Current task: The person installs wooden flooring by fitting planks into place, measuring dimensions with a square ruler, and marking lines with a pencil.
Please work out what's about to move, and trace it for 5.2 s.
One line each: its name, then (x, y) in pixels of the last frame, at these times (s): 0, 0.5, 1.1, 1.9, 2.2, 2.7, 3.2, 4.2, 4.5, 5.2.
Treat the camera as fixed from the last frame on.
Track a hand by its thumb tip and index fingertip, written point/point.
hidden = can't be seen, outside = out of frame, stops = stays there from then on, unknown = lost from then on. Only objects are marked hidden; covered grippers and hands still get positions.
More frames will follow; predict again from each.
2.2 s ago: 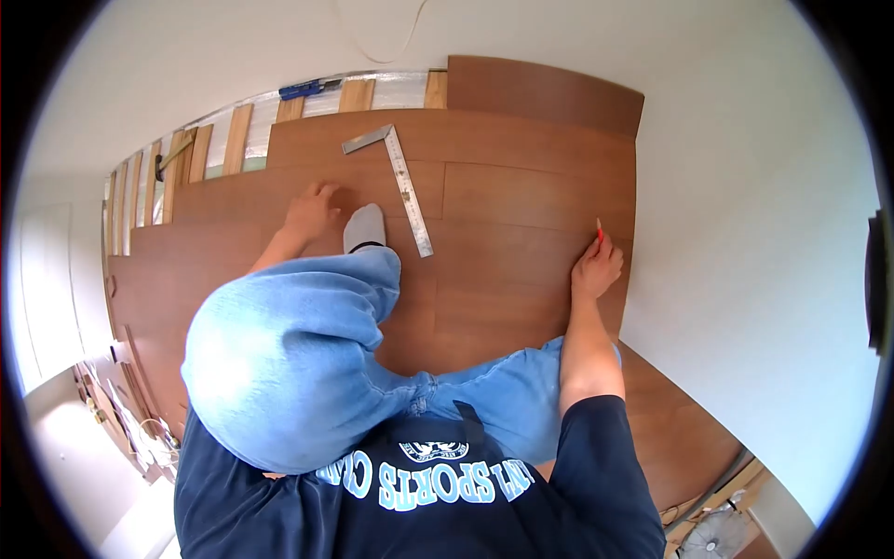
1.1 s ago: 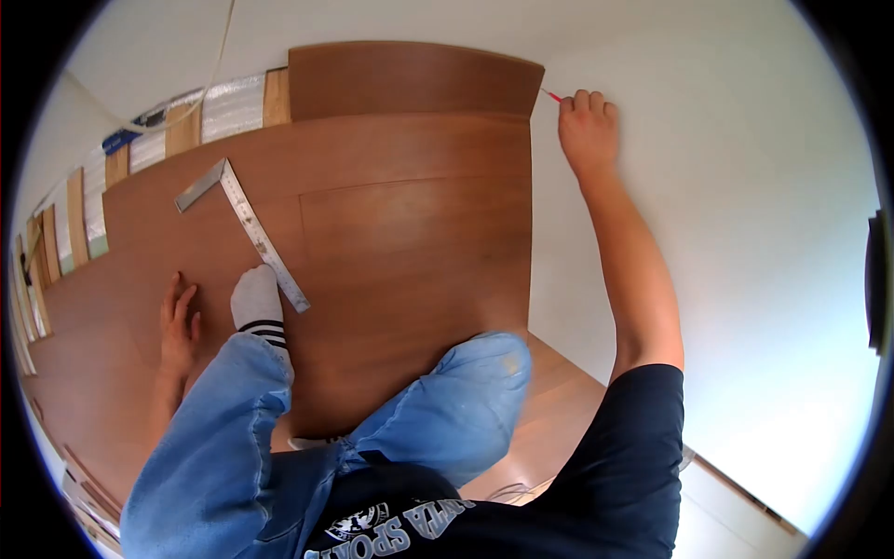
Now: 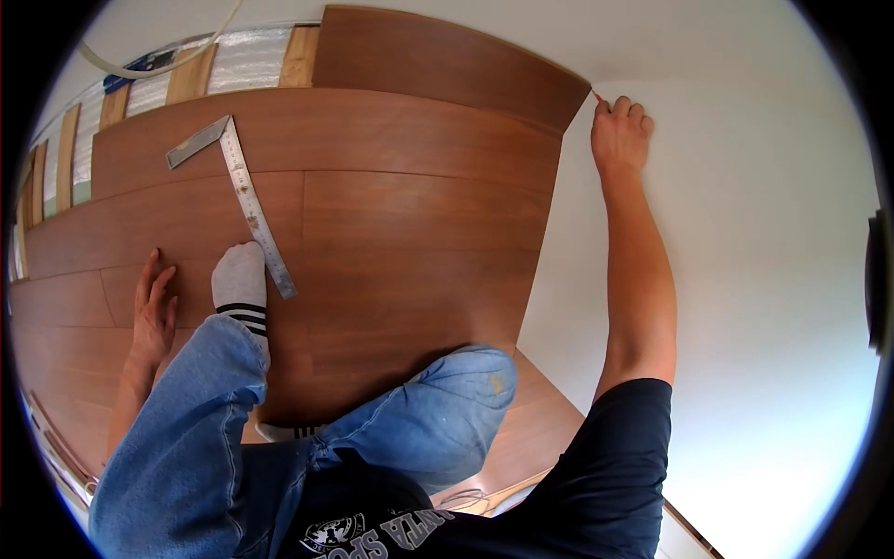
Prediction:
red pencil: (599, 98) (598, 96) (594, 104) (591, 105) (585, 117) (574, 133) (571, 143) (603, 95) (599, 95) (572, 145)
right hand: (608, 116)/(611, 117) (608, 118)/(611, 115) (603, 121)/(605, 121) (601, 124)/(603, 123) (593, 136)/(596, 135) (582, 151)/(585, 150) (579, 160)/(582, 158) (614, 115)/(616, 115) (606, 116)/(610, 115) (578, 164)/(580, 160)

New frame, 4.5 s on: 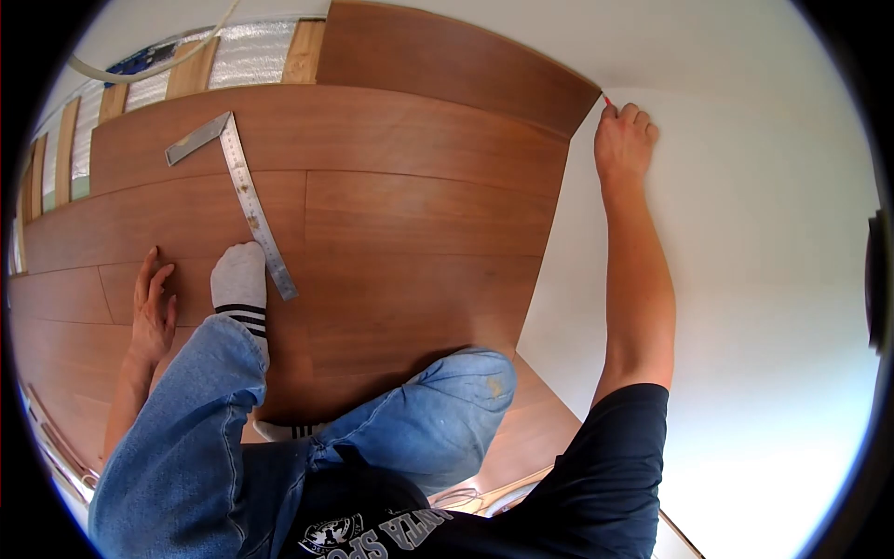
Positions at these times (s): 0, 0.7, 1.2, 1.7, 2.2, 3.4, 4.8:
red pencil: (608, 102) (578, 151) (534, 256) (508, 365) (504, 314) (587, 152) (517, 215)
left hand: (162, 300)/(169, 266) (161, 297)/(169, 266) (165, 290)/(168, 268) (220, 237)/(230, 226) (226, 252)/(235, 238) (184, 269)/(192, 262) (253, 28)/(253, 10)
right hand: (614, 123)/(617, 122) (583, 170)/(585, 167) (539, 276)/(541, 259) (502, 378)/(511, 359) (509, 332)/(507, 308) (598, 156)/(603, 159) (528, 230)/(534, 228)

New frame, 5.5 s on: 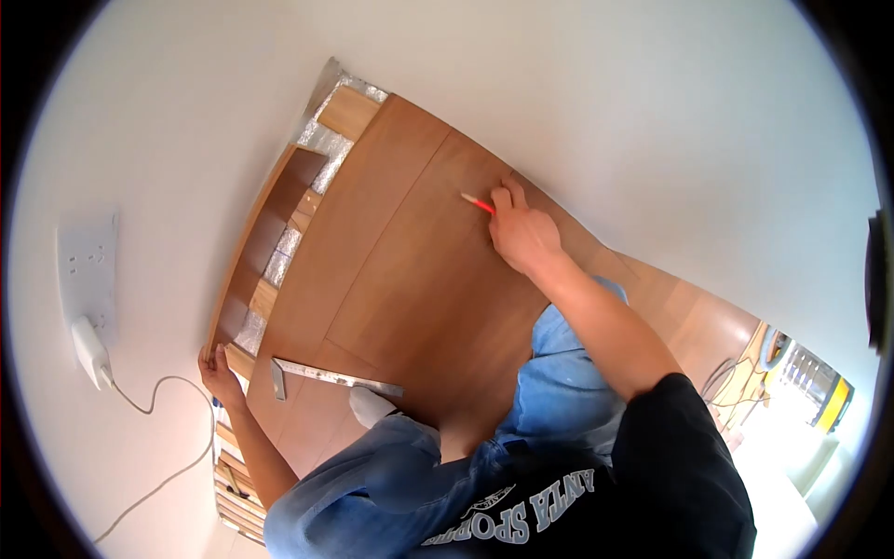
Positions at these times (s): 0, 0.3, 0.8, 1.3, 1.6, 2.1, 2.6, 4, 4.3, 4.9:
red pencil: (483, 205) (435, 203) (376, 100) (379, 100) (379, 99) (377, 101) (378, 101) (397, 111) (404, 118) (425, 129)
short brown flooring plank: (260, 240) (239, 258) (269, 248) stops
left hand: (218, 346)/(213, 342) (215, 343)/(210, 340) (282, 408)/(272, 400) (311, 459)/(304, 453) (309, 455)/(302, 449) stops
right hand: (498, 219)/(503, 203) (457, 211)/(463, 203) (382, 85)/(386, 80) (384, 85)/(390, 88) (384, 87)/(396, 83) (382, 90)/(394, 86) (385, 90)/(395, 87) (402, 96)/(407, 98) (410, 106)/(419, 103) (429, 116)/(438, 115)

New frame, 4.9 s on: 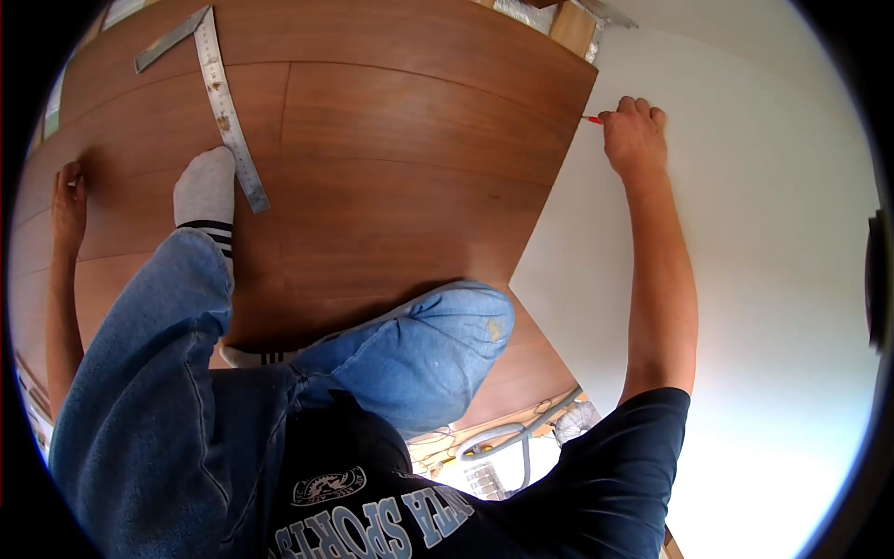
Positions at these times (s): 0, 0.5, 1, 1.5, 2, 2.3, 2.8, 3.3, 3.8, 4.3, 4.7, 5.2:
red pencil: (595, 120) (592, 128) (596, 124) (604, 100) (613, 77) (611, 75) (591, 127) (442, 134) (444, 126) (428, 132) (446, 125) (431, 128)
left hand: (77, 178)/(77, 161) (76, 177)/(76, 160) (77, 180)/(75, 163) (77, 181)/(77, 164) (80, 183)/(78, 165) (83, 187)/(80, 167) (83, 188)/(80, 169) (97, 187)/(93, 167) (132, 186)/(131, 170) (129, 181)/(127, 171) (135, 176)/(135, 164) (150, 85)/(143, 66)
right hand: (614, 128)/(610, 132) (611, 134)/(606, 138) (615, 130)/(610, 134) (627, 108)/(619, 109) (631, 84)/(628, 89) (626, 86)/(623, 89) (606, 134)/(604, 138) (447, 162)/(449, 146) (447, 146)/(450, 142) (436, 152)/(440, 149) (445, 142)/(456, 127) (424, 145)/(435, 123)

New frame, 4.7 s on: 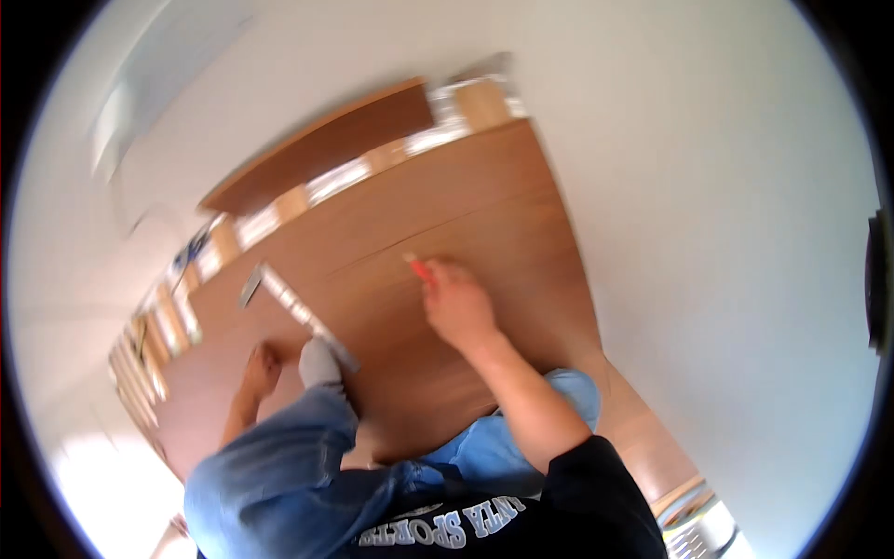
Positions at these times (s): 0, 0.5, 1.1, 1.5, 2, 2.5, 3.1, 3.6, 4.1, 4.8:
red pencil: (422, 271) (426, 273) (494, 270) (495, 268) (494, 269) (495, 270) (494, 271) (492, 297) (473, 319) (560, 339)
metal square ruler: (298, 309) (298, 309) (275, 320) (273, 342) (273, 342) (273, 342) (273, 342) (272, 336) (217, 301) (552, 230)
short brown flooring plank: (319, 145) (319, 145) (319, 145) (319, 145) (319, 154) (323, 230) (328, 246) stops
left hand: (275, 361)/(272, 354) (251, 317)/(241, 308) (233, 340)/(223, 335) (237, 226)/(224, 196) (278, 176)/(267, 154) (281, 226)/(282, 227) (229, 302)/(220, 288) (234, 352)/(225, 353) (288, 337)/(288, 348) (469, 165)/(469, 123)
right hand: (428, 283)/(432, 267) (429, 288)/(429, 267) (492, 282)/(497, 266) (495, 280)/(502, 268) (495, 282)/(502, 270) (494, 285)/(501, 272) (492, 281)/(499, 268) (487, 304)/(496, 295) (457, 330)/(463, 324) (544, 334)/(537, 330)

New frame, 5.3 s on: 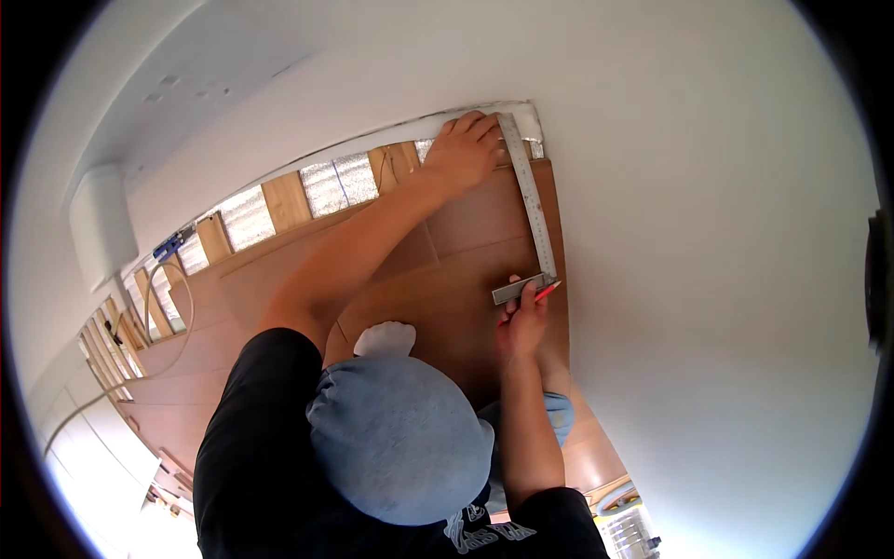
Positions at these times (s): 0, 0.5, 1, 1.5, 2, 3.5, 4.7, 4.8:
red pencil: (545, 292) (540, 283) (536, 281) (537, 280) (537, 283) (551, 264) (560, 210) (557, 207)
metal square ruler: (534, 210) (534, 206) (531, 202) (531, 206) (532, 209) (532, 207) (529, 177) (528, 176)
left hand: (493, 153)/(496, 130) (517, 167)/(523, 141) (525, 181)/(523, 139) stops
right hand: (534, 282)/(525, 280) (531, 272)/(522, 286) (526, 274)/(519, 288) (527, 273)/(522, 286) (527, 274)/(519, 288) (537, 255)/(553, 248) (546, 183)/(551, 180) (544, 181)/(550, 182)

